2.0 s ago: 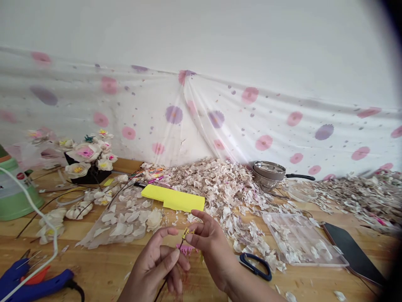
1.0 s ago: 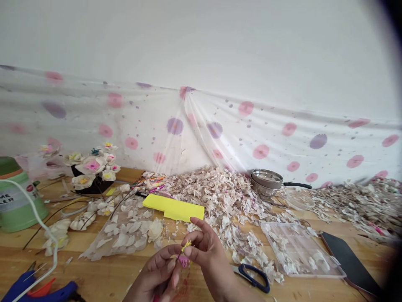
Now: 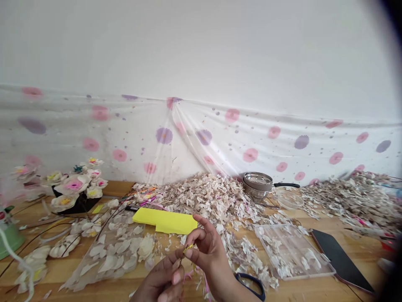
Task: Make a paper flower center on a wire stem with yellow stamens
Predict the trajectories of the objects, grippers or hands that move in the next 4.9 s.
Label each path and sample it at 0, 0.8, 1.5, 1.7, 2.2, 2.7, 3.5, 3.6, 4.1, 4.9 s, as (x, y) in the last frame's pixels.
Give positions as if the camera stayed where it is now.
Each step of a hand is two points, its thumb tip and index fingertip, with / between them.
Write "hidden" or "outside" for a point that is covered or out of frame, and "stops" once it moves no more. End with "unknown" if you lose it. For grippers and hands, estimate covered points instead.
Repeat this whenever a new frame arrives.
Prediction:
yellow fringed paper strip: (189, 247) (192, 242) (193, 244) (193, 244) (194, 245) (198, 246) (208, 241) (208, 243) (214, 268) (206, 248)
brown wire stem: (180, 263) (184, 258) (181, 263) (183, 262) (183, 257) (185, 253) (197, 253) (198, 256) (194, 265) (186, 279)
plain pink paper strip: hidden hidden hidden hidden hidden (162, 288) (168, 288) (169, 288) (173, 289) hidden
left hand: (180, 266)/(185, 256) (185, 258)/(187, 254) (182, 264)/(188, 246) (182, 263)/(188, 243) (189, 249)/(174, 225) (189, 252)/(183, 230) (195, 250)/(207, 230) (196, 253)/(208, 230) (204, 281)/(217, 249) (204, 264)/(198, 228)
right hand: (184, 251)/(195, 217) (188, 244)/(199, 215) (191, 242)/(200, 217) (192, 242)/(200, 217) (194, 243)/(201, 216) (195, 242)/(202, 212) (206, 248)/(213, 208) (207, 251)/(211, 207) (205, 273)/(210, 231) (207, 259)/(218, 218)

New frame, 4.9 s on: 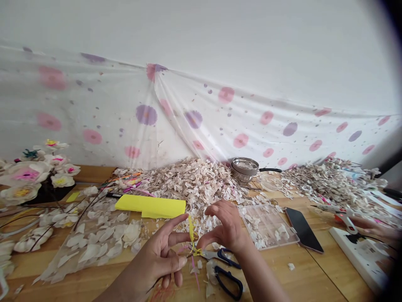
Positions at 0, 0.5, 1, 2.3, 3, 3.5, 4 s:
yellow fringed paper strip: (192, 238) (180, 236) (171, 236) (188, 239) (184, 223) (184, 223) (188, 221)
brown wire stem: (171, 268) (176, 252) hidden (169, 240) (173, 234) (169, 249) (172, 259)
left hand: (190, 254)/(185, 216) (186, 243)/(174, 209) (161, 239)/(163, 218) (170, 234)/(170, 213) (179, 227)/(152, 199) (183, 233)/(168, 208) (184, 237)/(179, 214)
right hand: (193, 248)/(206, 211) (196, 230)/(205, 201) (218, 190)/(221, 198) (190, 230)/(195, 201) (186, 225)/(196, 201) (187, 222)/(198, 199) (190, 224)/(201, 199)

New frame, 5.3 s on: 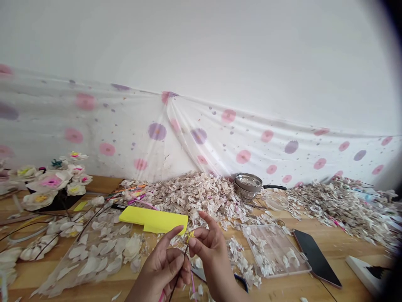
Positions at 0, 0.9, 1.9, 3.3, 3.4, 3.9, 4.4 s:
brown wire stem: (178, 275) (178, 272) (173, 277) (172, 277) (171, 277) (171, 276) (167, 270)
plain pink paper strip: (162, 297) hidden (160, 294) (161, 294) (161, 293) (162, 290) (159, 284)
left hand: (184, 253)/(180, 229) (187, 257)/(178, 233) (185, 250)/(176, 229) (183, 249)/(174, 229) (182, 248)/(174, 229) (184, 248)/(173, 228) (182, 244)/(167, 225)
right hand: (189, 238)/(200, 214) (188, 241)/(202, 216) (192, 236)/(208, 213) (184, 241)/(200, 216) (183, 244)/(200, 216) (185, 241)/(201, 215) (188, 238)/(199, 218)

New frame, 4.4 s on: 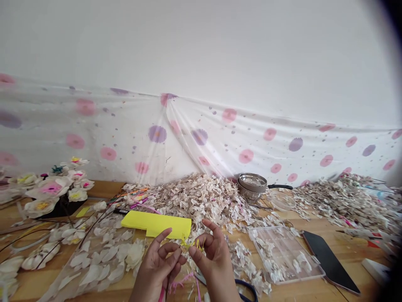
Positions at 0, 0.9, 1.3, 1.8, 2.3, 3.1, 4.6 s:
brown wire stem: (170, 279) (177, 278) (180, 276) (182, 274) (177, 289) (171, 276) (169, 294)
plain pink paper strip: (162, 295) hidden hidden hidden hidden hidden outside
left hand: (185, 250)/(169, 230) (185, 259)/(180, 233) (180, 267)/(182, 240) (182, 276)/(183, 264) (189, 264)/(175, 234) (182, 259)/(165, 232) (184, 261)/(170, 233)
right hand: (191, 244)/(203, 222) (190, 245)/(199, 225) (189, 249)/(198, 226) (187, 258)/(193, 230) (187, 254)/(203, 227) stops

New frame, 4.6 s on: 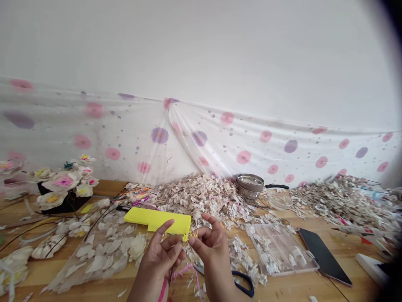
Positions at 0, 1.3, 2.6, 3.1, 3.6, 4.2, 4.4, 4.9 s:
brown wire stem: (171, 271) (177, 274) (171, 270) (165, 286) (161, 299) (166, 286) stops
plain pink paper strip: (163, 289) (166, 292) hidden hidden hidden (161, 298) (161, 296) (163, 293)
left hand: (185, 241)/(172, 221) (187, 249)/(186, 237) (177, 252)/(168, 233) (180, 246)/(167, 226) (181, 244)/(169, 225) (183, 244)/(170, 225) (183, 243)/(169, 223) (183, 240)/(171, 223)
right hand: (190, 234)/(203, 216) (187, 244)/(198, 219) (187, 245)/(207, 223) (188, 247)/(207, 224) (188, 247)/(206, 224) (190, 242)/(206, 221) (190, 242)/(207, 221) (190, 239)/(207, 220)

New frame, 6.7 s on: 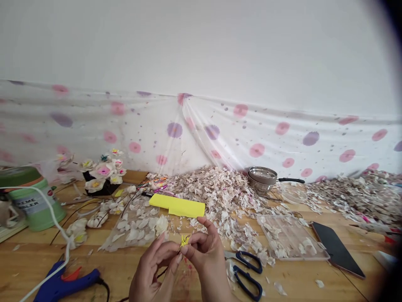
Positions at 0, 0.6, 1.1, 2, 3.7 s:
yellow fringed paper strip: (185, 241) (136, 254) (111, 245) outside (93, 244)
brown wire stem: (161, 273) (110, 285) outside outside outside
blue hot glue gun: (63, 283) (63, 283) (63, 283) (43, 295) hidden
left hand: (180, 253)/(163, 235) (126, 263)/(112, 239) (107, 262)/(96, 238) outside (82, 254)/(69, 241)
right hand: (180, 246)/(199, 221) (135, 256)/(164, 230) (113, 287)/(138, 255) outside/(59, 278) unknown

